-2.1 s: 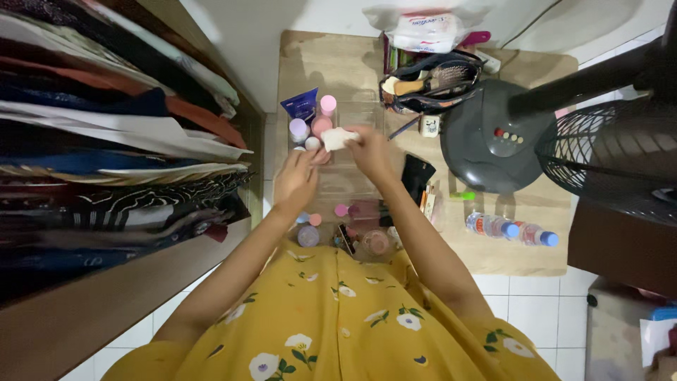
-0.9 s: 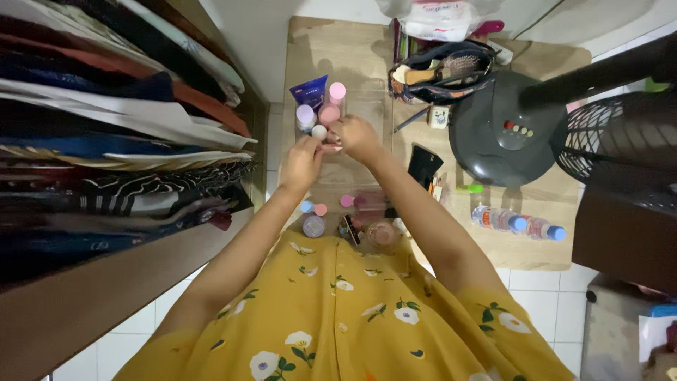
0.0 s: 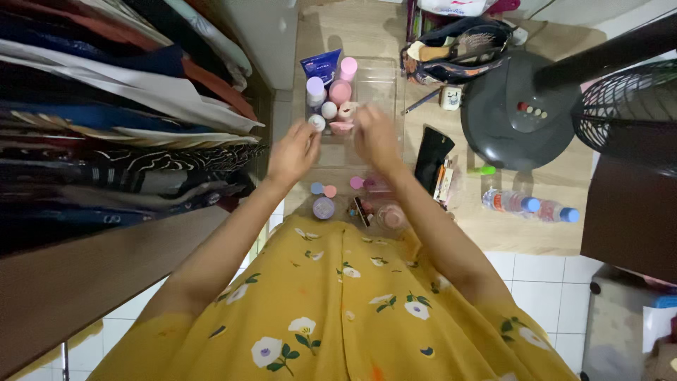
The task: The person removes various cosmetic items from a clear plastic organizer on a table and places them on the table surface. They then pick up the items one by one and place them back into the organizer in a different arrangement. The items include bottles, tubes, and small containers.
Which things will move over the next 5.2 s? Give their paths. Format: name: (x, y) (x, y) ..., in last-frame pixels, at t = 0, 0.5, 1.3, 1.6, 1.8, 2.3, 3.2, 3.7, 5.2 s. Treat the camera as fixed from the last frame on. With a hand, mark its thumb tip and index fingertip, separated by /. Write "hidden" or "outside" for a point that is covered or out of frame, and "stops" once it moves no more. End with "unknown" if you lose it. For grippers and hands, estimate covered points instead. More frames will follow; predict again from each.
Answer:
round lavender jar: (324, 208) (325, 210) (330, 150) stops
blue and pink contact lens case: (324, 189) (324, 189) (333, 191) (334, 193) (333, 194) (335, 167) (329, 147) (346, 152) (340, 158)
magenta contact lens case: (362, 183) (362, 183) (362, 183) (362, 183) (362, 183) (374, 183) (348, 155) hidden hidden
bunch of black-capped lip tints: (379, 185) (379, 185) (379, 185) (379, 185) (379, 185) (379, 185) (379, 185) hidden (422, 194)
left hand: (319, 142)/(314, 136) (318, 199)/(323, 184) (332, 199)/(334, 182) (326, 199)/(328, 182) (325, 200)/(324, 187) (330, 177)/(327, 163) (328, 158)/(321, 145) (342, 163)/(341, 148) (406, 211)/(412, 182)
right hand: (361, 127)/(355, 120) (329, 220)/(321, 204) (326, 156)/(335, 142) (381, 164)/(384, 157) (403, 185)/(405, 179) (375, 191)/(383, 180) (353, 159)/(354, 150) (362, 152)/(360, 145) (469, 247)/(477, 244)

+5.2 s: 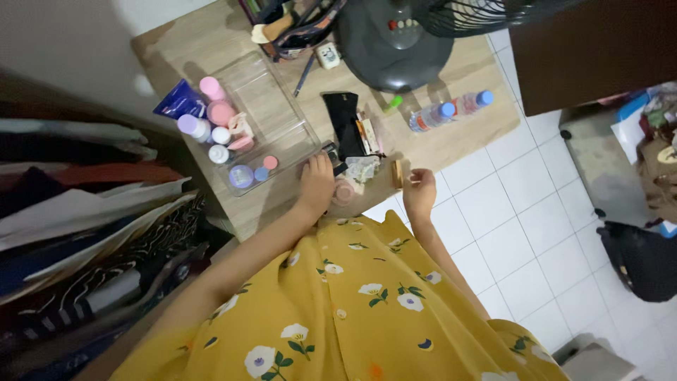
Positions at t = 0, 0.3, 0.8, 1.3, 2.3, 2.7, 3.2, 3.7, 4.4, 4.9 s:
bunch of black-capped lip tints: (329, 159) (331, 161) hidden hidden (270, 173) (279, 217) (277, 190) (263, 159) (232, 107) (241, 121)
gold lipstick tube: (398, 174) (396, 167) (389, 158) (377, 156) stops
left hand: (335, 179)/(323, 151) (329, 173)/(323, 157) (329, 173)/(322, 158) (339, 183)/(326, 154) (254, 166)/(295, 153) (296, 215)/(304, 210) (295, 213)/(303, 200) (280, 182)/(285, 166) (284, 150)/(269, 141) (279, 150)/(265, 139)
right hand: (408, 177)/(414, 171) (390, 177)/(400, 172) (383, 167)/(394, 161) (407, 154)/(410, 150) (291, 139)/(278, 119) (279, 197)/(271, 193) (286, 192)/(276, 184) (267, 167)/(264, 163) (248, 111)/(241, 103) (259, 121)/(249, 117)

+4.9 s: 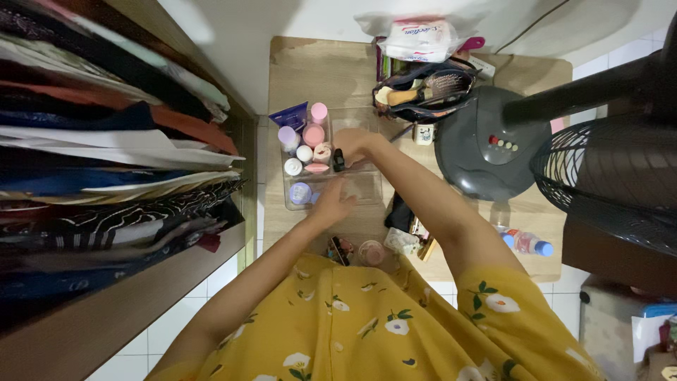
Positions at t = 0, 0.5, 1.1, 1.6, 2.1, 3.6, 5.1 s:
bunch of black-capped lip tints: (338, 159) (344, 146) (342, 146) (337, 145) stops
gold lipstick tube: (427, 249) (427, 249) (427, 249) (427, 249) (427, 249) hidden (445, 250)
peach lip gloss tube: (424, 215) (424, 215) (424, 215) (424, 215) (424, 215) hidden (391, 186)
shiny copper cosmetic tube: (417, 213) (417, 213) (417, 213) (417, 213) (417, 213) (424, 212) (461, 247)
left hand: (355, 199)/(348, 181) (353, 203)/(344, 176) (362, 195)/(353, 167) (355, 197)/(362, 177) (357, 194)/(357, 166) (380, 203)/(387, 186) (391, 201)/(386, 195)
right hand: (350, 165)/(344, 155) (333, 136)/(340, 131) (337, 142)/(357, 132) (349, 146)/(354, 144) (354, 149)/(359, 147) (421, 228)/(436, 222) (454, 242)/(463, 239)

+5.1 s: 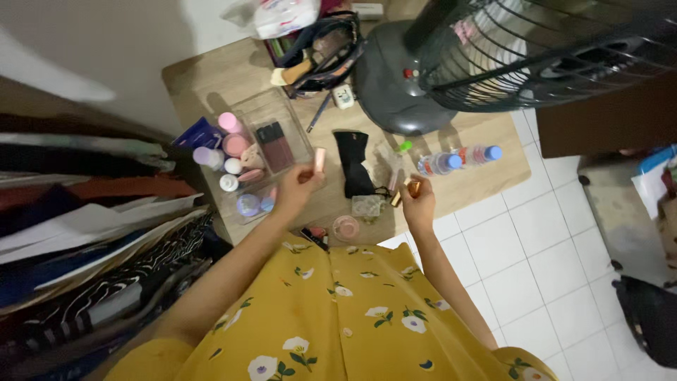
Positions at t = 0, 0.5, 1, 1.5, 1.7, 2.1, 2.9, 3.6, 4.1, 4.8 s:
gold lipstick tube: (398, 197) (277, 142) (282, 158) (280, 153) stops
peach lip gloss tube: (319, 162) (265, 153) (259, 149) (260, 149) (262, 149) (267, 143) (270, 146) stops
shiny copper cosmetic tube: (415, 187) (278, 120) (269, 134) (271, 136) (277, 110) (282, 130) (287, 136) (291, 140) stops
pink lip gloss tube: (395, 176) (395, 176) (395, 176) (395, 176) (395, 176) (395, 176) (395, 176) (395, 176) (379, 187) (287, 145)
left hand: (320, 175)/(316, 171) (275, 162)/(263, 161) (266, 154)/(258, 160) (268, 158)/(256, 161) (270, 158)/(254, 157) (272, 154)/(260, 152) (275, 156)/(262, 155) (284, 152)/(270, 152) (286, 155)/(263, 140) (280, 159)/(264, 153)
right hand: (401, 186)/(410, 178) (273, 132)/(273, 117) (270, 142)/(273, 133) (266, 149)/(269, 140) (265, 112)/(269, 118) (272, 133)/(273, 117) (275, 149)/(272, 128) (382, 178)/(394, 175) (377, 188)/(382, 188) (278, 131)/(276, 122)

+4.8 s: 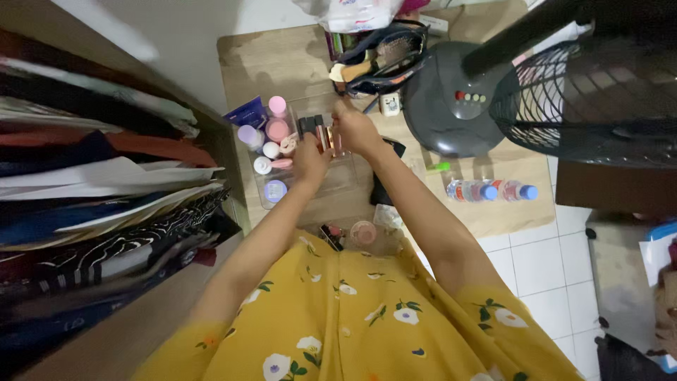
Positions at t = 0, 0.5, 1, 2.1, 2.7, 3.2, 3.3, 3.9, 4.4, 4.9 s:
peach lip gloss tube: (323, 138) (325, 135) (330, 136) (299, 141) (305, 141) (312, 142) stops
pink lip gloss tube: (337, 140) (333, 133) (336, 134) (330, 141) (324, 138) (319, 135) stops
left hand: (331, 152)/(317, 143) (333, 149)/(320, 143) (337, 152)/(328, 152) (314, 173)/(311, 159) (313, 179)/(312, 161) (316, 171)/(321, 156) (316, 173)/(320, 160) (332, 182)/(335, 168) (342, 224)/(345, 217) (375, 231)/(382, 219)
right hand: (337, 125)/(338, 115) (332, 124)/(328, 117) (337, 129)/(332, 114) (328, 126)/(332, 114) (309, 124)/(316, 120) (351, 160)/(348, 158) (367, 195)/(360, 192) (365, 251)/(362, 229) (382, 231)/(392, 211) (401, 222)/(415, 213)

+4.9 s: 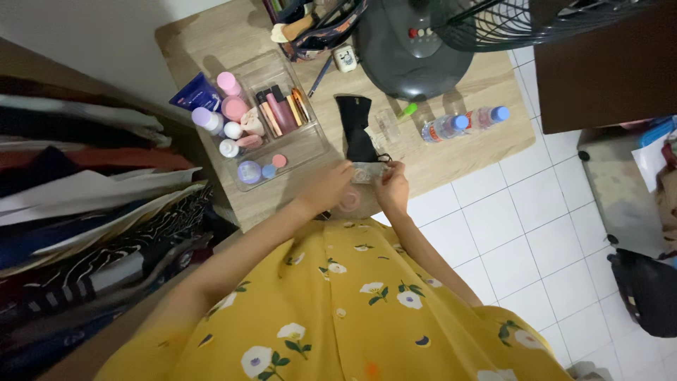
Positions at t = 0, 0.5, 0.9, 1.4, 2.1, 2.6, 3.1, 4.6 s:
small clear plastic jewelry box: (368, 173) (371, 177) (325, 178) (294, 170) (289, 162) (288, 168) (323, 180) (269, 175)
left hand: (348, 190)/(352, 177) (367, 188)/(376, 169) (327, 193)/(323, 163) (294, 186)/(284, 154) (287, 183)/(268, 150) (289, 192)/(271, 155) (316, 210)/(297, 170) (272, 196)/(251, 168)
right hand: (377, 178)/(390, 166) (402, 179)/(408, 172) (388, 171)/(393, 165) (370, 164)/(373, 156) (304, 177)/(296, 144) (293, 196)/(271, 166) (326, 173)/(317, 150) (323, 212)/(321, 192)

